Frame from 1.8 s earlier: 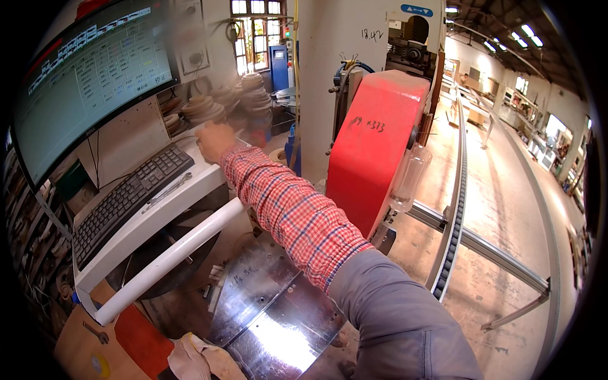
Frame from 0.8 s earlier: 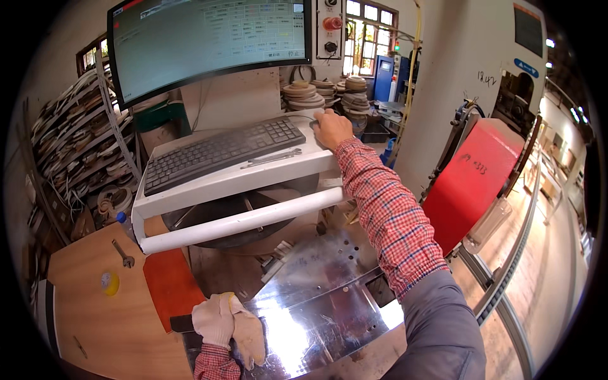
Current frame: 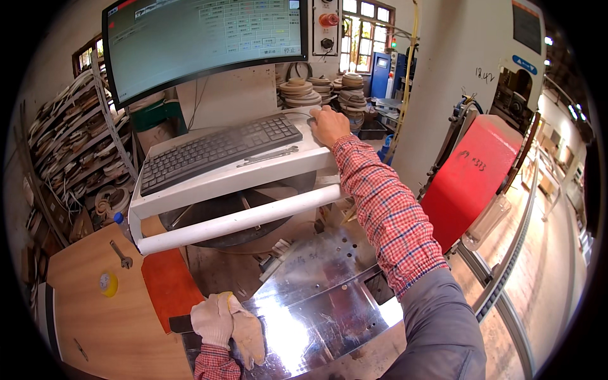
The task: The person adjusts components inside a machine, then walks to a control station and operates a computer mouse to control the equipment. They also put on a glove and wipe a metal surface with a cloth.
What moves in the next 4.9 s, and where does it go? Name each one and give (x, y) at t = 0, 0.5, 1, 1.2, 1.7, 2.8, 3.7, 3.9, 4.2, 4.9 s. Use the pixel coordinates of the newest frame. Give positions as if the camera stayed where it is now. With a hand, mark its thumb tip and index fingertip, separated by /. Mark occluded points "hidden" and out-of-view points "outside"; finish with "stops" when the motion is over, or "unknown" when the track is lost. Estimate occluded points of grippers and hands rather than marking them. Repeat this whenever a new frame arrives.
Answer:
computer mouse: (313, 121) (301, 122) (309, 122) (309, 121) (308, 120) (314, 120) (317, 122) (304, 122) (310, 122) (312, 122)

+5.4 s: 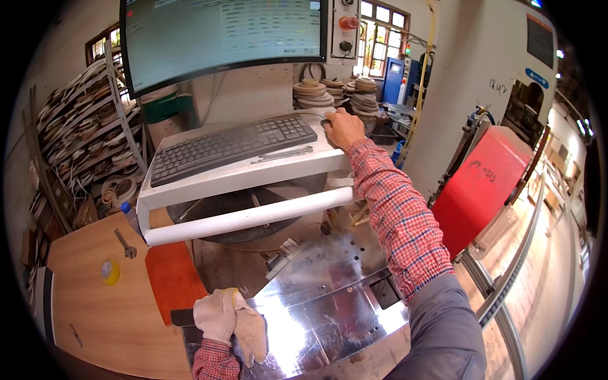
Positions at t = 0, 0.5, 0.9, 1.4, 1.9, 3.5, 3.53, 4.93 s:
computer mouse: (327, 123) (324, 121) (323, 123) (331, 124) (327, 122) (346, 127) (346, 127) hidden
right hand: (329, 125)/(328, 117) (325, 125)/(324, 122) (323, 126)/(322, 120) (331, 124)/(333, 121) (326, 124)/(327, 119) (336, 127)/(337, 124) (344, 127)/(343, 124) (335, 126)/(336, 122)

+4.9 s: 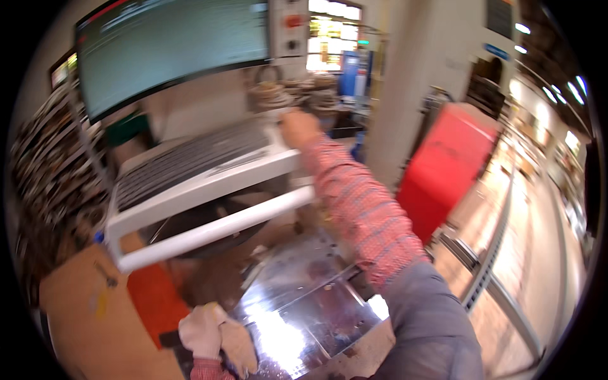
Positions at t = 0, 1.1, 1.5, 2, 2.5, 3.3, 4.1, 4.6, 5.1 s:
right hand: (284, 128)/(284, 123) (281, 126)/(283, 119) (277, 127)/(277, 122) (273, 128)/(271, 121) (271, 128)/(270, 122) (269, 128)/(270, 123) (270, 131)/(272, 121) (273, 131)/(274, 122) (278, 127)/(278, 119)

